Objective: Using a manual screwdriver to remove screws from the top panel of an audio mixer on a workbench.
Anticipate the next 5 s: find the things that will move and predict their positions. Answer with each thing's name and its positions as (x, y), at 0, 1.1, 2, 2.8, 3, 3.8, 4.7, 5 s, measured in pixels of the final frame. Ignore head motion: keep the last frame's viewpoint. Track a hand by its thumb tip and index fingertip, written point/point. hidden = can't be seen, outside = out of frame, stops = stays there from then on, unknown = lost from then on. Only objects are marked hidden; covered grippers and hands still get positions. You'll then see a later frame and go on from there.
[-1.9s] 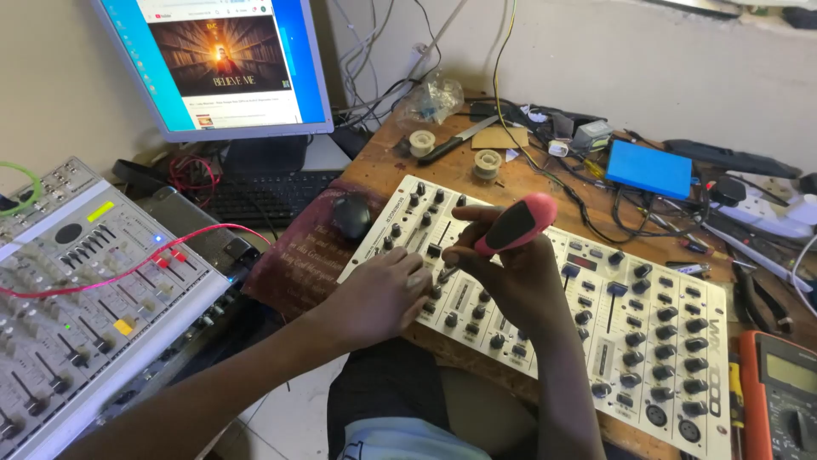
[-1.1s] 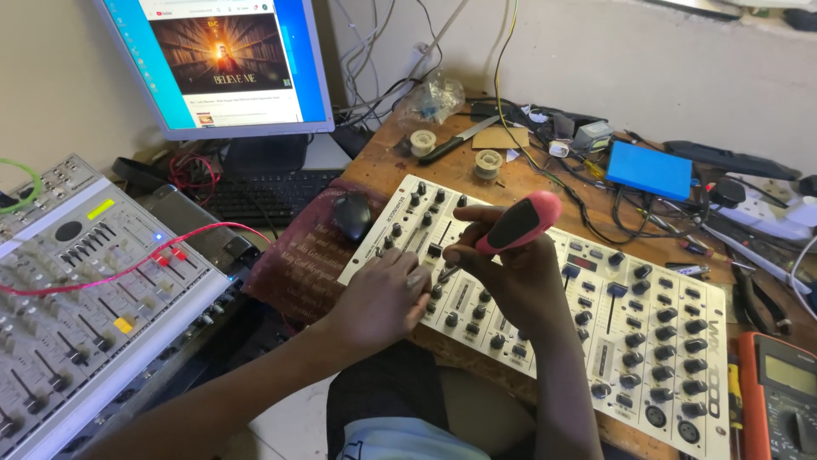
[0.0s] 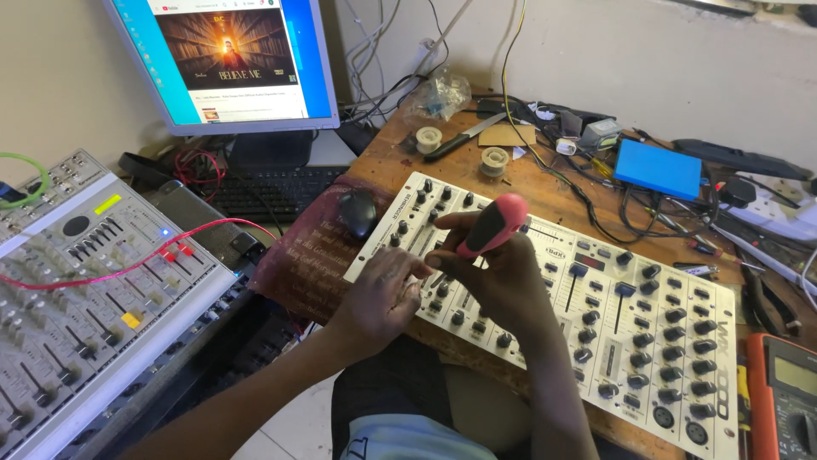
pink and black screwdriver: (486, 234) (459, 244) (459, 229) (467, 217) (471, 217) (481, 216) stops
left hand: (415, 286)/(426, 280) (440, 273)/(438, 272) (445, 278)/(452, 271) (428, 304)/(428, 291) (421, 303)/(422, 298) (432, 295)/(421, 289) (438, 290)/(421, 289) (427, 300)/(427, 294)
right hand: (429, 262)/(438, 225) (419, 270)/(416, 237) (413, 262)/(419, 209) (431, 241)/(437, 198) (432, 244)/(440, 200) (438, 244)/(446, 202) stops

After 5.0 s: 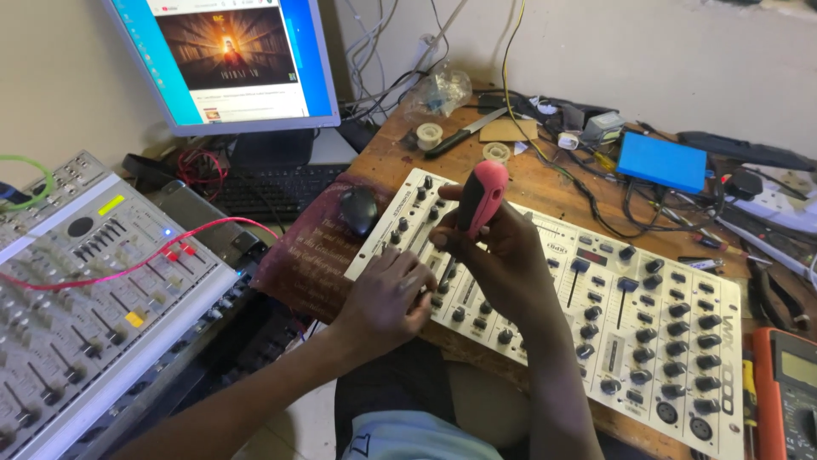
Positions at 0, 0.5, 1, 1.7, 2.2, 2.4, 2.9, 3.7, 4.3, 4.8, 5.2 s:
pink and black screwdriver: (476, 210) (472, 203) (408, 189) (399, 170) (407, 169) (405, 167) (400, 169) (402, 172) (382, 164) (396, 173) (408, 178)
left hand: (426, 296)/(426, 289) (426, 285)/(417, 286) (345, 280)/(354, 236) (375, 215)/(394, 212) (380, 224)/(398, 220) (387, 218)/(397, 216) (403, 224)/(402, 225) (401, 223)/(400, 224) (403, 222)/(407, 211) (402, 226)/(401, 217) (396, 220)/(406, 217)
right hand: (435, 239)/(442, 196) (425, 231)/(436, 194) (364, 215)/(379, 181) (365, 197)/(374, 169) (373, 198)/(379, 168) (376, 197)/(379, 166) (375, 191)/(381, 146) (379, 193)/(384, 145) (372, 184)/(377, 136) (361, 199)/(374, 136) (359, 193)/(377, 140)

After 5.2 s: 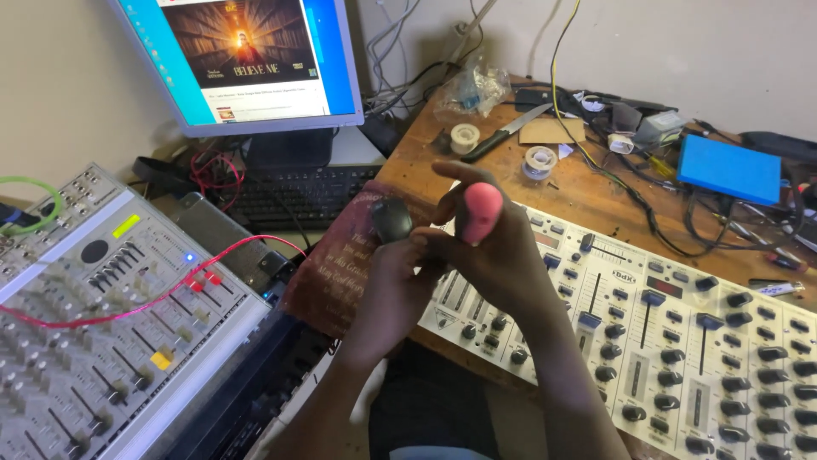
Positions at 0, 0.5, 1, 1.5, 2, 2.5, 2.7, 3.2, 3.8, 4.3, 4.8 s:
pink and black screwdriver: (476, 220) (477, 219) (474, 205) (496, 197) (502, 193) (515, 185) (488, 189) (457, 193) (450, 190) (425, 199) (430, 193)
left hand: (450, 257)/(461, 253) (447, 258)/(452, 273) (475, 257)/(466, 245) (456, 283)/(466, 276) (469, 292)/(466, 277) (450, 283)/(465, 264) (428, 268)/(444, 231) (428, 262)/(448, 237) (436, 256)/(439, 243) (441, 245)/(440, 242) (434, 249)/(442, 242)
right hand: (417, 238)/(437, 173) (423, 235)/(443, 171) (433, 221)/(445, 174) (444, 204)/(466, 161) (450, 205)/(474, 161) (466, 189)/(487, 153) (440, 198)/(461, 175) (418, 204)/(435, 184) (409, 211)/(430, 158) (414, 216)/(398, 170) (400, 223)/(405, 159)

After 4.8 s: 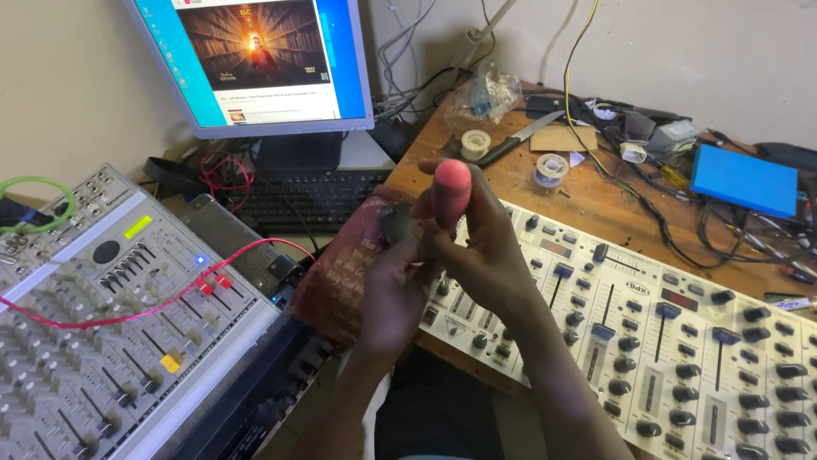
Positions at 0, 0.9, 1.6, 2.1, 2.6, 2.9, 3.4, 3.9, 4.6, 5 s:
pink and black screwdriver: (448, 203) (466, 212) (493, 202) (508, 197) (588, 187) (604, 165) (543, 139) (527, 129) (527, 123) (529, 136)
left hand: (447, 258)/(456, 251) (458, 262)/(452, 258) (438, 280)/(453, 267) (456, 273)/(461, 266) (486, 305)/(487, 292) (456, 241)/(470, 236) (494, 208)/(519, 198) (492, 182)/(515, 182) (505, 187)/(499, 192) (512, 189)/(487, 198)
right hand: (417, 232)/(423, 168) (414, 224)/(434, 167) (441, 203)/(458, 160) (451, 194)/(471, 151) (533, 173)/(555, 146) (551, 146)/(568, 137) (496, 131)/(518, 136) (504, 151)/(507, 129) (505, 145)/(534, 73) (491, 156)/(500, 103)

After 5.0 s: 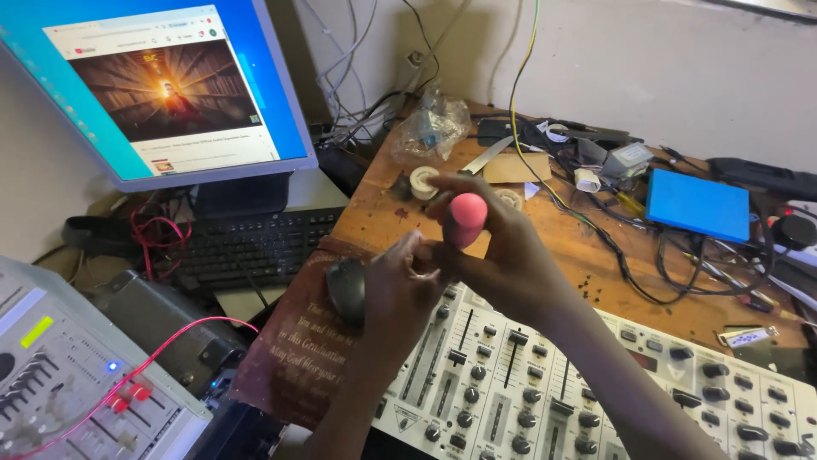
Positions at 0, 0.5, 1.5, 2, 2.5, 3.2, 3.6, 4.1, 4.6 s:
pink and black screwdriver: (463, 225) (452, 224) (468, 204) (463, 219) (461, 211) (498, 205) (539, 205) (564, 225) (556, 263)
left hand: (458, 260)/(431, 273) (451, 249)/(428, 265) (446, 247)/(460, 247) (450, 262)/(458, 265) (448, 257)/(456, 250) (447, 291)/(454, 267) (466, 318)/(469, 312) (481, 326)/(476, 325) (450, 379)/(451, 370)
right hand: (423, 251)/(428, 186) (425, 254)/(423, 192) (442, 244)/(446, 162) (434, 258)/(435, 183) (430, 257)/(435, 195) (453, 234)/(461, 197) (485, 236)/(495, 197) (513, 254)/(527, 215) (508, 299)/(519, 273)

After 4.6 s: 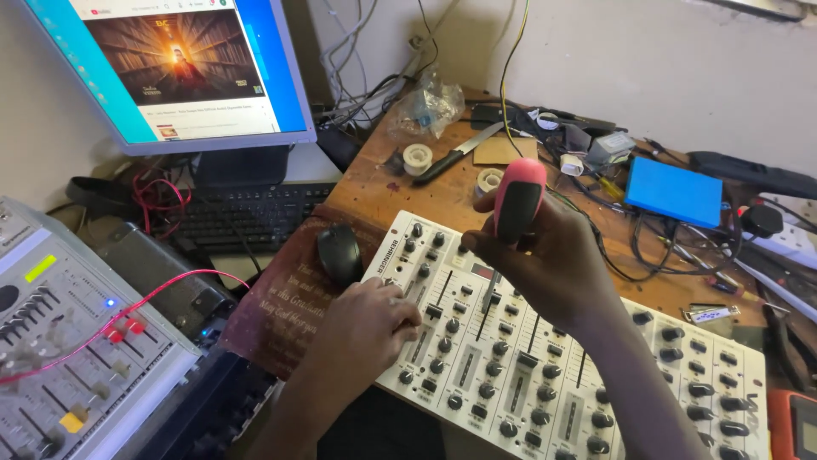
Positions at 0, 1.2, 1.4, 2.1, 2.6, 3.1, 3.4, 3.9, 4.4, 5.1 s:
pink and black screwdriver: (513, 215) (705, 191) (703, 201) (678, 210) (589, 215) (521, 216) (525, 202) (521, 197) (537, 213) (543, 206)
left hand: (420, 333)/(421, 326) (552, 246)/(547, 253) (572, 264)/(569, 255) (574, 263)/(574, 259) (508, 265)/(531, 262) (500, 267)/(516, 263) (510, 260)/(512, 254) (507, 255)/(501, 252) (519, 254)/(510, 242) (508, 278)/(506, 247)
right hand: (468, 245)/(481, 225) (629, 199)/(654, 186) (639, 209)/(668, 188) (624, 216)/(646, 197) (538, 218)/(560, 202) (482, 232)/(500, 213) (486, 223)/(514, 200) (490, 230)/(514, 176) (479, 234)/(508, 176) (494, 215)/(514, 180)

